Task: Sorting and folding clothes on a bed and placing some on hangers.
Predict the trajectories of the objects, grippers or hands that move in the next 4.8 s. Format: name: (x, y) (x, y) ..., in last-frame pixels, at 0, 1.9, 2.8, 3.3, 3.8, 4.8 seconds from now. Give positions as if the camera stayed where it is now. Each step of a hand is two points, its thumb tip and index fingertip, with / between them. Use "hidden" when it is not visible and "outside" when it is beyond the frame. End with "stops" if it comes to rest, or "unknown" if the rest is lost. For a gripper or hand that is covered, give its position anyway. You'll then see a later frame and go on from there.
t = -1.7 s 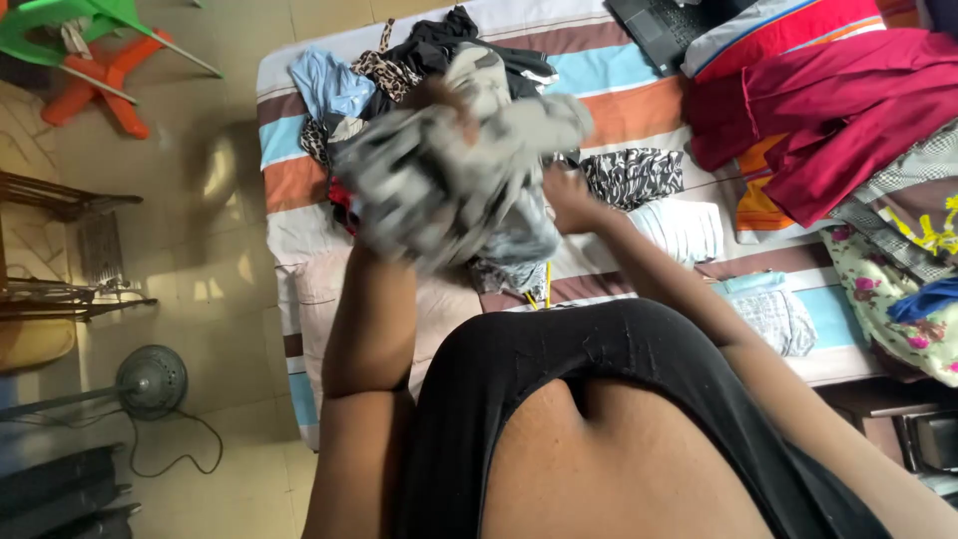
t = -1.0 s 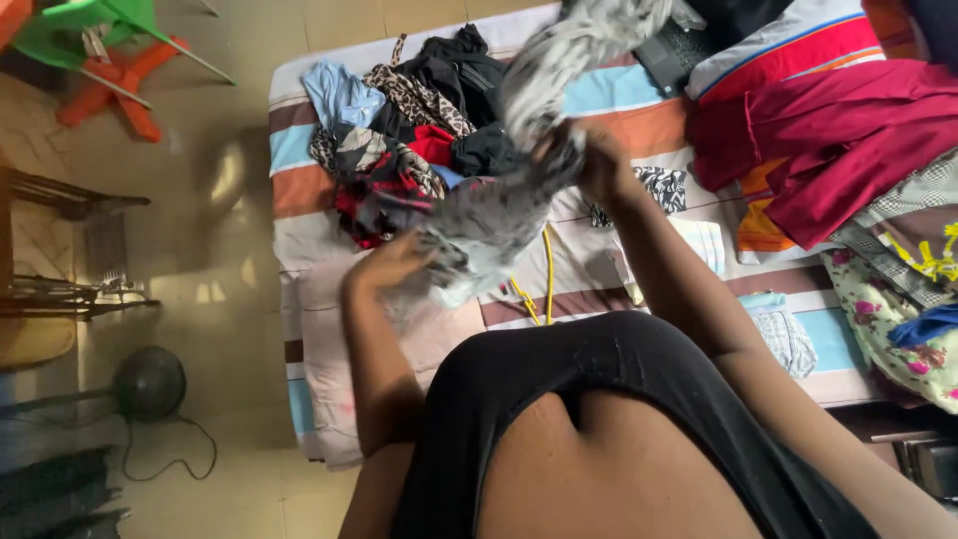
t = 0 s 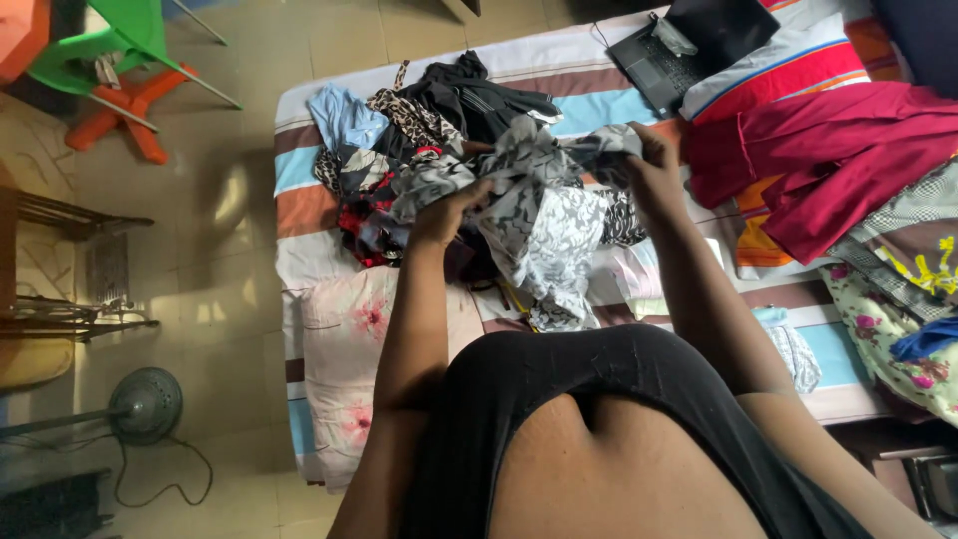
gray floral garment: (531, 202) (542, 177) (578, 189) (585, 225) (551, 231) (565, 266)
left hand: (487, 180)/(487, 153) (342, 109)/(352, 79) (564, 253)/(591, 226) (567, 196)/(559, 174) (519, 216)/(526, 211) (562, 233)/(578, 216)
right hand: (617, 156)/(611, 132) (820, 7)/outside (585, 143)/(570, 138) (573, 153)/(572, 158) (598, 167)/(591, 151) (590, 235)/(576, 196)

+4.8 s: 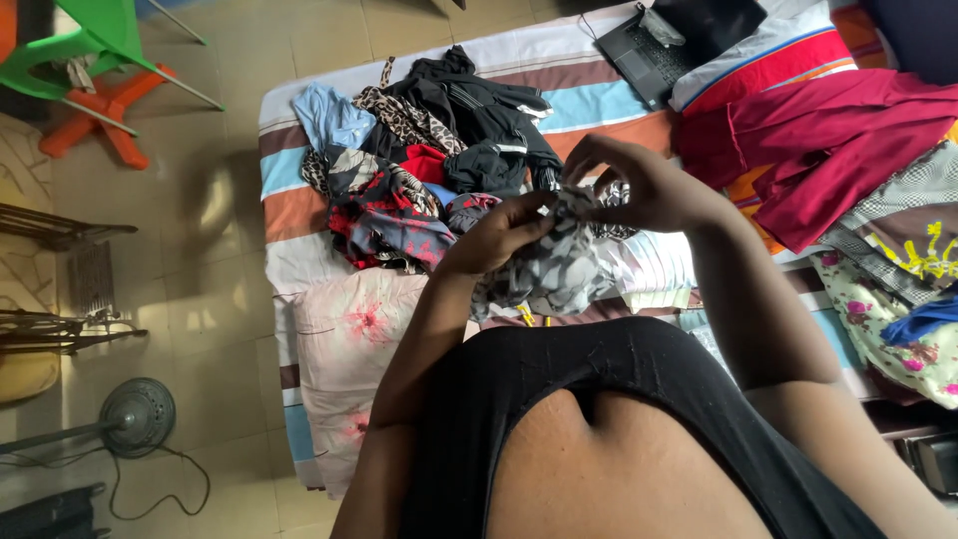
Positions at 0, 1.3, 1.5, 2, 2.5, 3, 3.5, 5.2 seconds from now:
gray floral garment: (557, 262) (550, 227) (543, 242) (550, 244) (544, 247) (526, 195) (522, 201) hidden
left hand: (554, 229)/(570, 211) (521, 204)/(533, 166) (525, 223)/(536, 187) (548, 208)/(547, 172) (542, 212)/(549, 180) (504, 157)/(513, 148) (453, 153)/(461, 142) unknown
right hand: (581, 231)/(567, 192) (596, 159)/(586, 173) (569, 184)/(562, 197) (551, 202)/(543, 201) (557, 204)/(549, 174) (545, 220)/(567, 165) (599, 179)/(599, 175) unknown

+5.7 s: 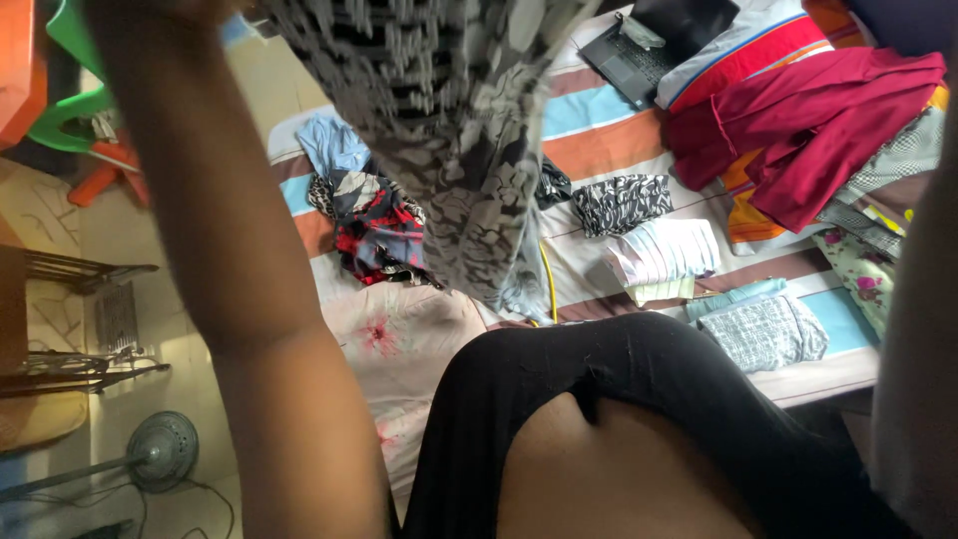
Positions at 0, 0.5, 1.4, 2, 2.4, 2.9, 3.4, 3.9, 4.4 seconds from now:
gray floral garment: (457, 127) (530, 196) (489, 236) (533, 274) (532, 293) (574, 306) (610, 299) (608, 304) (584, 216)
red and black floral garment: (382, 243) (382, 243) (382, 243) (382, 243) (382, 243) (382, 243) (396, 185) (394, 209) (520, 213)
black and beige patterned garment: (352, 193) (352, 193) (352, 193) (352, 193) (352, 193) (352, 193) (352, 193) (369, 164) (491, 168)
blue garment: (442, 204) (442, 204) (442, 204) (442, 204) (442, 204) (442, 204) (442, 204) (442, 204) (438, 233)
left hand: outside (446, 151)/(480, 130) (408, 223)/(435, 198) (479, 274)/(505, 270) (485, 285)/(502, 277) (528, 314)/(536, 314) (453, 252)/(415, 261) (441, 240)/(422, 245) (526, 249)/(517, 230)

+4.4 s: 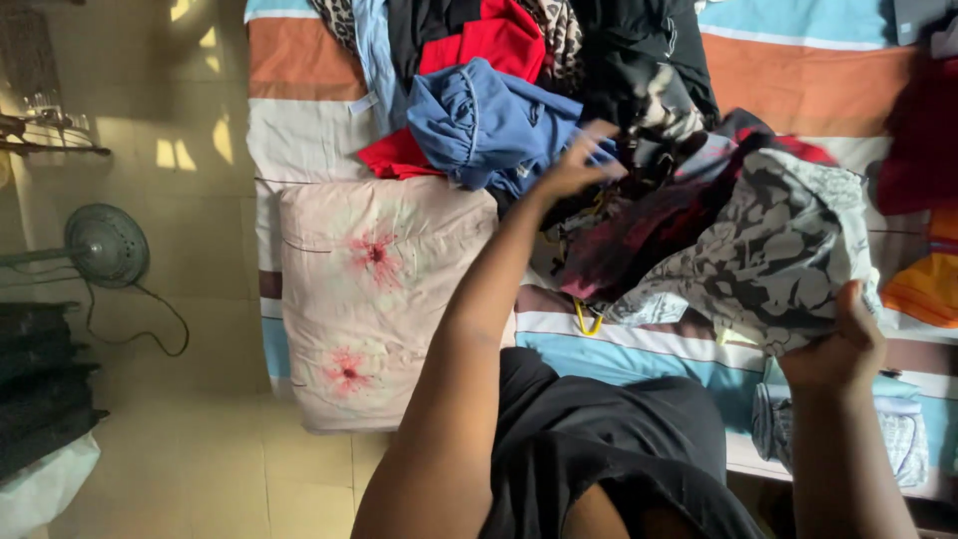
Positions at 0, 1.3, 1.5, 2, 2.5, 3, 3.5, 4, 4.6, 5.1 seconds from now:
gray floral garment: (763, 255) (691, 292) (694, 291) (687, 296) (718, 281) (671, 263) (620, 265) (608, 280) stops
red and black floral garment: (659, 217) (623, 217) (623, 217) (639, 210) (401, 115) (315, 84) stops
black and beige patterned garment: (656, 112) hidden hidden hidden (514, 79) (498, 94) stops
blue garment: (486, 127) (715, 141) (715, 141) (715, 141) (635, 77) (557, 102) (562, 100) (624, 133) stops
bright red garment: (482, 52) (482, 52) (482, 52) (482, 52) (482, 52) (482, 52) (482, 52) (635, 46) (442, 60) (396, 136)
black garment with white trim: (636, 37) (636, 37) (636, 37) (636, 37) (636, 37) (636, 37) (636, 37) (636, 37) outside (504, 67)
plain black garment: (422, 27) (476, 97) (485, 89) outside stops
leopard print garment: (560, 37) (560, 37) (560, 37) (560, 37) (560, 37) (560, 37) (560, 37) (560, 37) outside (678, 33)
left hand: (609, 183)/(608, 141) (542, 167)/(501, 170) (605, 155)/(601, 147) (635, 210)/(622, 191) (389, 166)/(399, 148) (579, 176)/(526, 143) (645, 161)/(632, 99) (646, 105)/(673, 12) (495, 82)/(477, 74) (394, 138)/(351, 127)
right hand: (856, 284)/(818, 239) (779, 319)/(746, 298) (774, 317)/(741, 298) (767, 324)/(736, 307) (803, 311)/(771, 288) (743, 271)/(718, 260) (625, 188)/(615, 200) (617, 195)/(612, 214) (620, 198)/(616, 210) (620, 194)/(616, 205)

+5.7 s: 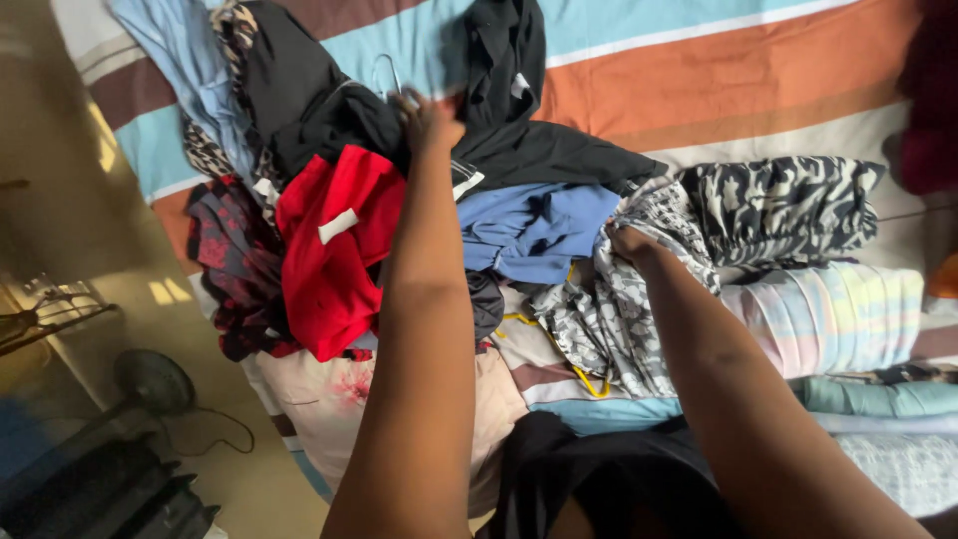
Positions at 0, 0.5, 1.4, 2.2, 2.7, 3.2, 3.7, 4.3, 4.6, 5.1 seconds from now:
gray floral garment: (614, 307) (607, 301) (708, 442) outside outside outside (645, 407) (648, 436) (644, 430) (695, 518)
black garment with white trim: (479, 135) (465, 175) hidden hidden hidden hidden hidden hidden hidden hidden
metal wire hanger: (391, 79) (380, 132) outside outside outside outside outside (706, 406) (731, 433) (647, 403)
left hand: (458, 113)/(429, 77) (373, 162)/(383, 170) outside outside unknown
right hand: (607, 219)/(607, 243) (606, 206)/(603, 219) (870, 458)/(802, 414) outside outside outside (595, 433)/(589, 406) outside (731, 453)/(728, 427) (678, 420)/(665, 376)

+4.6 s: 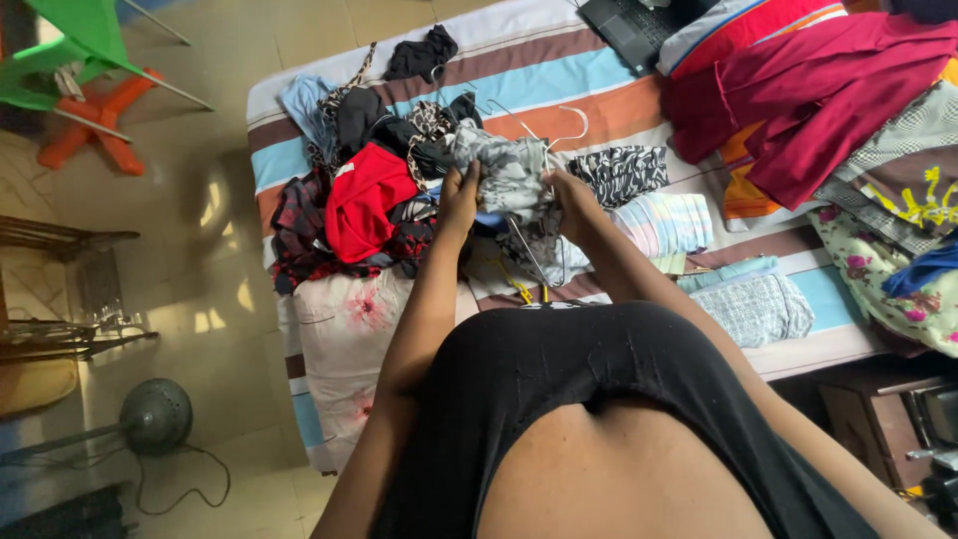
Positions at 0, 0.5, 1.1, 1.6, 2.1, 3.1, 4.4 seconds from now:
gray floral garment: (509, 177) (513, 158) (407, 175) (469, 196) (583, 197) (541, 208) (503, 183)
metal wire hanger: (531, 157) (511, 173) (550, 150) (558, 105) (518, 98) (517, 87) (528, 122)
left hand: (473, 164)/(473, 183) (484, 146)/(485, 153) (282, 182)/(317, 129) (408, 220)/(401, 187) (514, 192)/(504, 175) (477, 164)/(480, 143) (419, 145)/(389, 106)
right hand: (543, 182)/(540, 173) (528, 187)/(519, 171) (557, 147)/(544, 162) (556, 89)/(546, 113) (507, 118)/(503, 133) (538, 106)/(534, 128) (553, 123)/(547, 140)

